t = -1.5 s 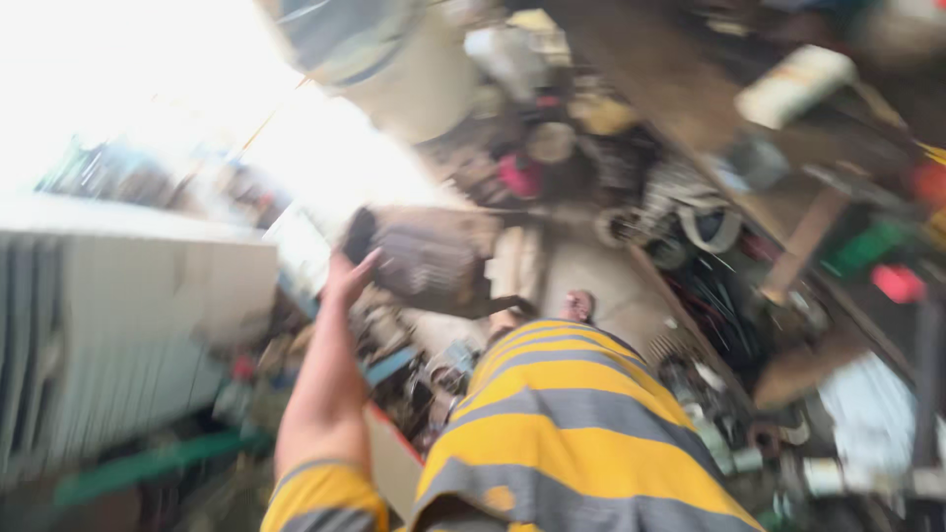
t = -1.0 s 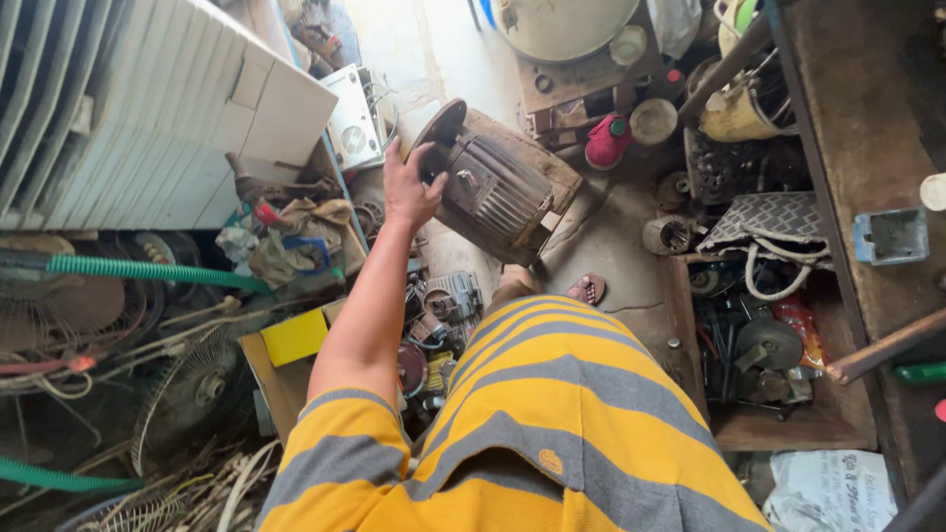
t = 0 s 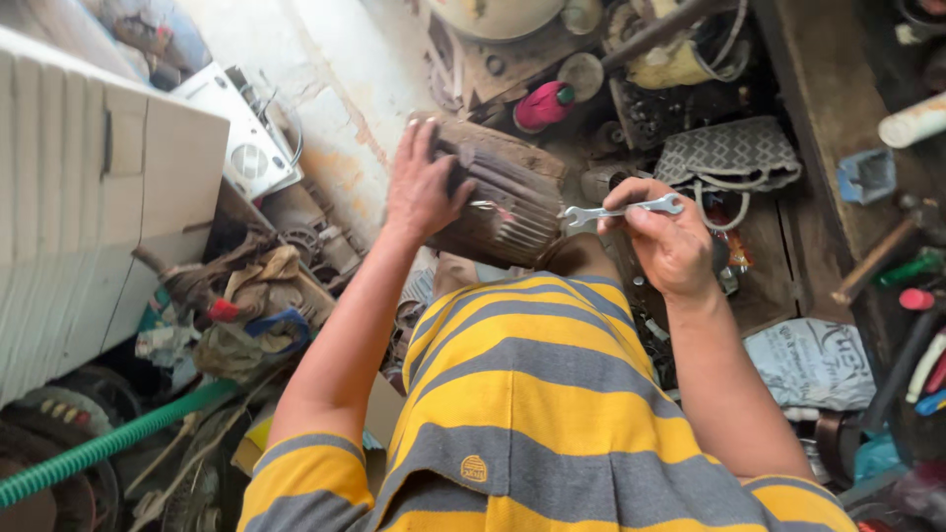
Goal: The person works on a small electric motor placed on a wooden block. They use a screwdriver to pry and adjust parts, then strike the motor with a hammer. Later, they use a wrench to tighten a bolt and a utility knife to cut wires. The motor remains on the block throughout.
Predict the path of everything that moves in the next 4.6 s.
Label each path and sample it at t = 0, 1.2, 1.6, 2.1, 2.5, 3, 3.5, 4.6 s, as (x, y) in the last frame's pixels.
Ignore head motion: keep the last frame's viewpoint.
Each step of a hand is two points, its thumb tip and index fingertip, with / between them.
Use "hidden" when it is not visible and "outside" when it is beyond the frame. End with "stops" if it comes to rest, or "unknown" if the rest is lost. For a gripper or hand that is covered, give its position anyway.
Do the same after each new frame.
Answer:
silver open-ended wrench: (621, 211) (501, 146) (490, 146) (500, 141) (491, 152) (477, 161) hidden hidden
left hand: (469, 187)/(451, 161) (480, 204)/(462, 172) (484, 203)/(468, 176) (486, 202)/(469, 168) (485, 199)/(468, 171) (479, 198)/(466, 170) (470, 182)/(446, 134) (467, 183)/(458, 167)
right hand: (642, 212)/(616, 202) (505, 129)/(492, 148) (486, 128)/(482, 149) (496, 149)/(491, 137) (491, 160)/(487, 151) (488, 158)/(486, 152) (462, 154)/(461, 147) (479, 130)/(468, 156)

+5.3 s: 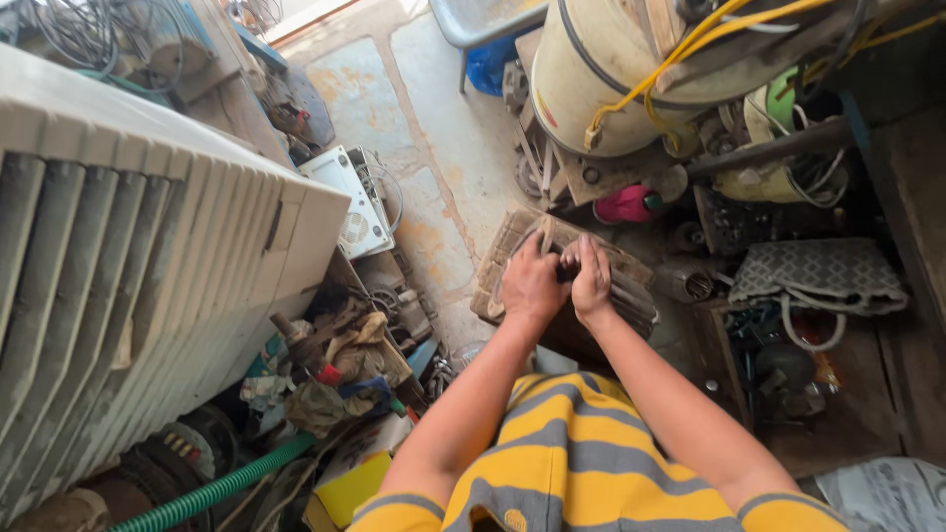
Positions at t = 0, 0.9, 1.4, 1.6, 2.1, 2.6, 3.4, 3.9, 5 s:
ribbed electric motor with round flange: (591, 300) (586, 303) (575, 303) (577, 298) (573, 303) (563, 303) (574, 303) stops
silver open-ended wrench: hidden hidden (585, 262) (664, 288) hidden hidden hidden hidden hidden
left hand: (568, 280)/(558, 268) (576, 290)/(566, 256) (520, 257)/(518, 247) (525, 269)/(522, 258) (513, 271)/(510, 263) (515, 267)/(508, 263) (542, 325)/(545, 347) (570, 309)/(574, 327) (548, 309)/(555, 300)
right hand: (589, 233)/(575, 253) (571, 256)/(571, 253) (579, 264)/(590, 253) (676, 272)/(676, 272) (636, 336)/(637, 326) (634, 335)/(624, 340) (584, 322)/(586, 313) (588, 341)/(585, 324) (571, 321)/(576, 307)

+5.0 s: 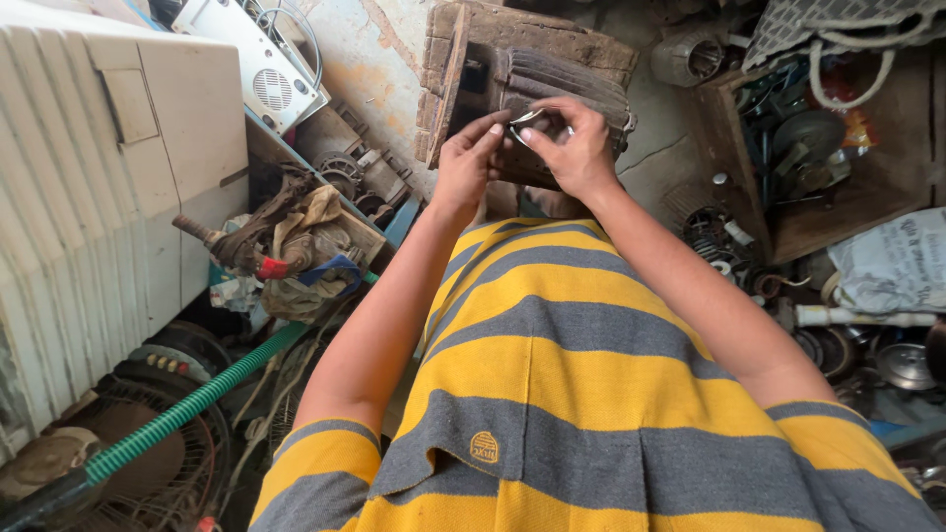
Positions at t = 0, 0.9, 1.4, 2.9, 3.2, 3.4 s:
left hand: (498, 126)/(508, 111) (480, 125)/(477, 94) (505, 137)/(485, 161) (483, 142)/(480, 140) (482, 119)/(478, 125) (482, 96)/(469, 82)
right hand: (527, 134)/(531, 114) (508, 166)/(509, 152) (510, 161)/(516, 151) (486, 95)/(502, 71) (491, 83)/(510, 82) (611, 51)/(618, 49)

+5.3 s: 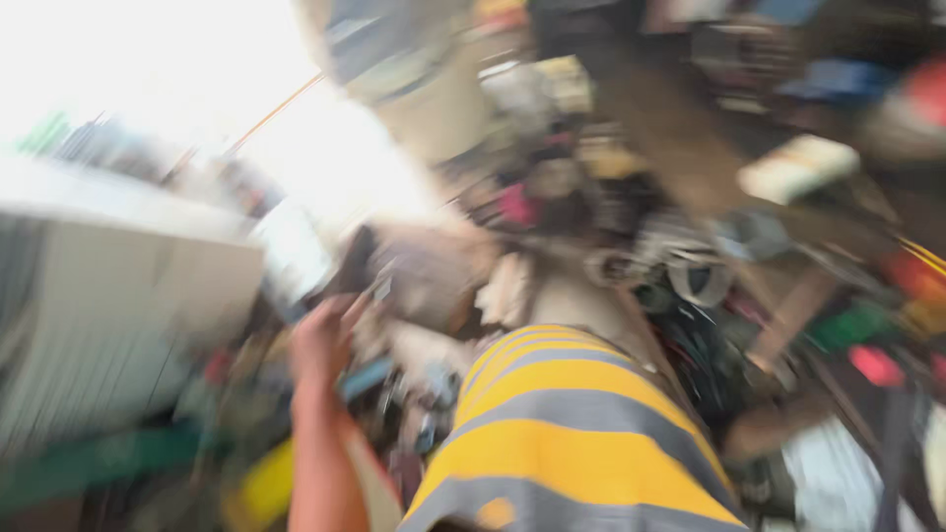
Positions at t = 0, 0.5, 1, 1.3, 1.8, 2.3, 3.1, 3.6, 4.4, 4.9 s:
yellow and blue utility knife: hidden hidden (721, 410) (469, 348) (431, 336) (434, 344) (440, 327) (445, 267) (447, 286) (449, 241)
left hand: (347, 324)/(363, 298) (336, 329)/(331, 327) (401, 285)/(407, 266) (416, 276)/(416, 269) (411, 281)/(414, 276) (415, 281)/(417, 278) (418, 283)/(420, 280) (422, 286)/(421, 284) (415, 284)/(416, 278) (412, 284)/(412, 274)

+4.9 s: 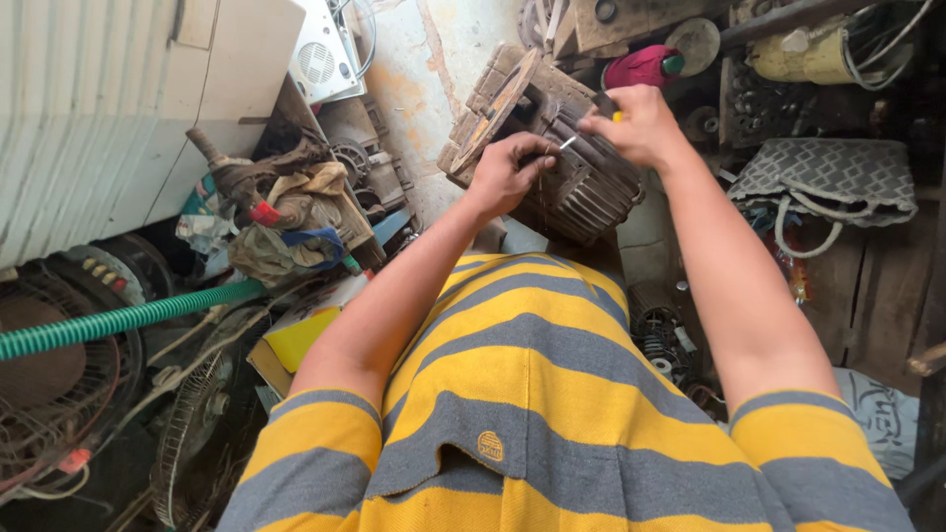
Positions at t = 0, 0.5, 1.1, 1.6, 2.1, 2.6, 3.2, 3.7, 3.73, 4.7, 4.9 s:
yellow and blue utility knife: (616, 118) (623, 233) (628, 238) (576, 244) (577, 253) (614, 253) (629, 211) (641, 179) (643, 183) (616, 218) (610, 226)
left hand: (554, 162)/(557, 149) (553, 178)/(555, 166) (563, 173)/(564, 161) (567, 173)/(572, 162) (567, 174)/(571, 163) (564, 171)/(565, 161) (555, 166)/(555, 157) (542, 174)/(545, 167) stops
right hand: (577, 125)/(587, 118) (622, 175)/(630, 155) (647, 167)/(655, 164) (585, 173)/(583, 169) (585, 183)/(587, 173) (614, 180)/(621, 166) (595, 170)/(591, 155) (571, 182)/(562, 170) (578, 181)/(569, 168) (546, 172)/(544, 163) (606, 182)/(604, 169)

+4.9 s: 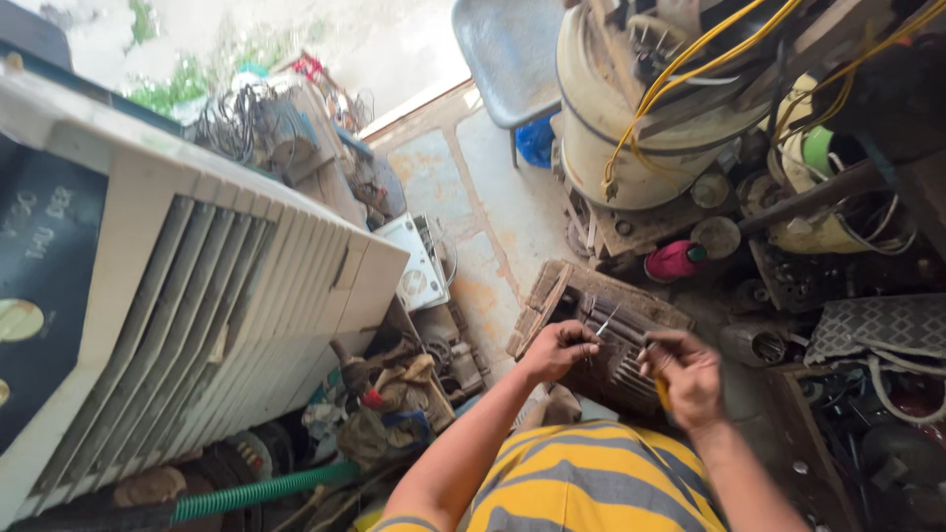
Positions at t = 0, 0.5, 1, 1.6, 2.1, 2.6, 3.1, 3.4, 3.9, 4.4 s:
yellow and blue utility knife: (662, 392) (681, 357) (644, 353) (649, 407) (667, 417) (632, 429) (666, 450) (632, 436) (713, 357) hidden
left hand: (596, 350)/(596, 344) (595, 349)/(597, 344) (596, 352)/(596, 347) (600, 351)/(600, 343) (606, 352)/(608, 344) (612, 361)/(614, 352) (617, 363)/(619, 356) (615, 363)/(617, 355) (609, 369)/(609, 361) (606, 368)/(604, 360)
right hand: (647, 352)/(643, 342) (616, 346)/(612, 325) (618, 360)/(617, 339) (636, 355)/(647, 341) (666, 356)/(664, 348) (630, 367)/(628, 363) (674, 372)/(674, 368) (628, 364)/(628, 364) (648, 378)/(640, 363) (650, 373)/(641, 362)

